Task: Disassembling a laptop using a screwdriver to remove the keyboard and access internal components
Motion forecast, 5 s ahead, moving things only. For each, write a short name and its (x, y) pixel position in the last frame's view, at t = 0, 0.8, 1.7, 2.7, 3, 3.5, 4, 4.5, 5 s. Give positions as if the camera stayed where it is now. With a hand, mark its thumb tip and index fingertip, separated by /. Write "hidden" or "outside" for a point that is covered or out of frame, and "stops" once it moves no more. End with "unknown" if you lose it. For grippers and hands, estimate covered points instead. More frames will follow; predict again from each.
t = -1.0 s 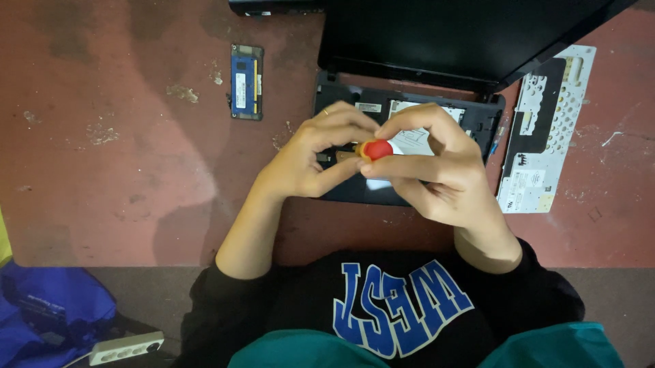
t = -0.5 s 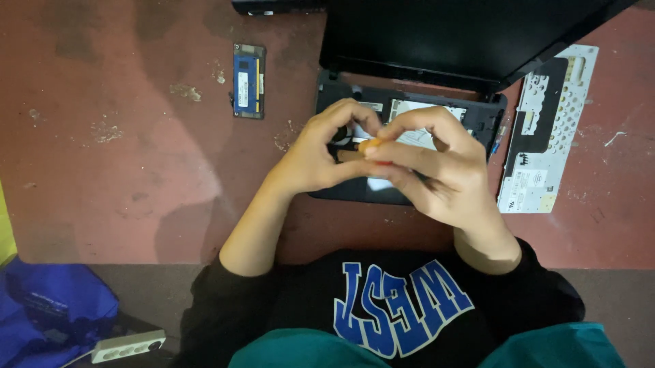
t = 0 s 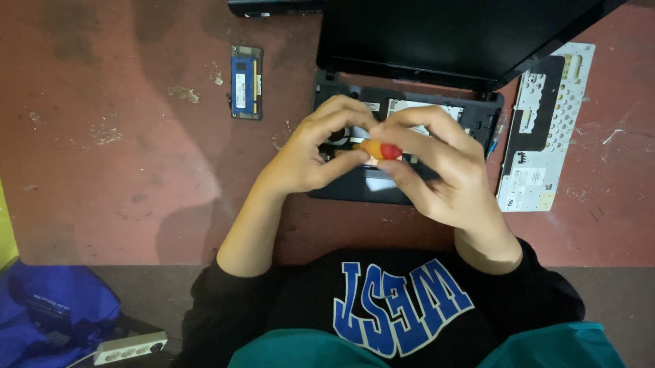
orange screwdriver with red cap: (372, 149) (374, 158) (365, 147) (277, 141) (296, 128) (309, 111) (302, 110) stops
left hand: (369, 154)/(377, 136) (377, 159)/(370, 143) (372, 158)/(374, 144) (302, 166)/(306, 149) (313, 150)/(314, 138) (320, 125)/(326, 110) (315, 127)/(318, 110) stops
right hand: (382, 157)/(373, 134) (375, 174)/(367, 144) (400, 158)/(396, 115) (443, 171)/(442, 166) (555, 186)/(548, 176) (531, 180)/(534, 171) (527, 179)/(549, 164) (511, 184)/(520, 181) (513, 192)/(520, 187)

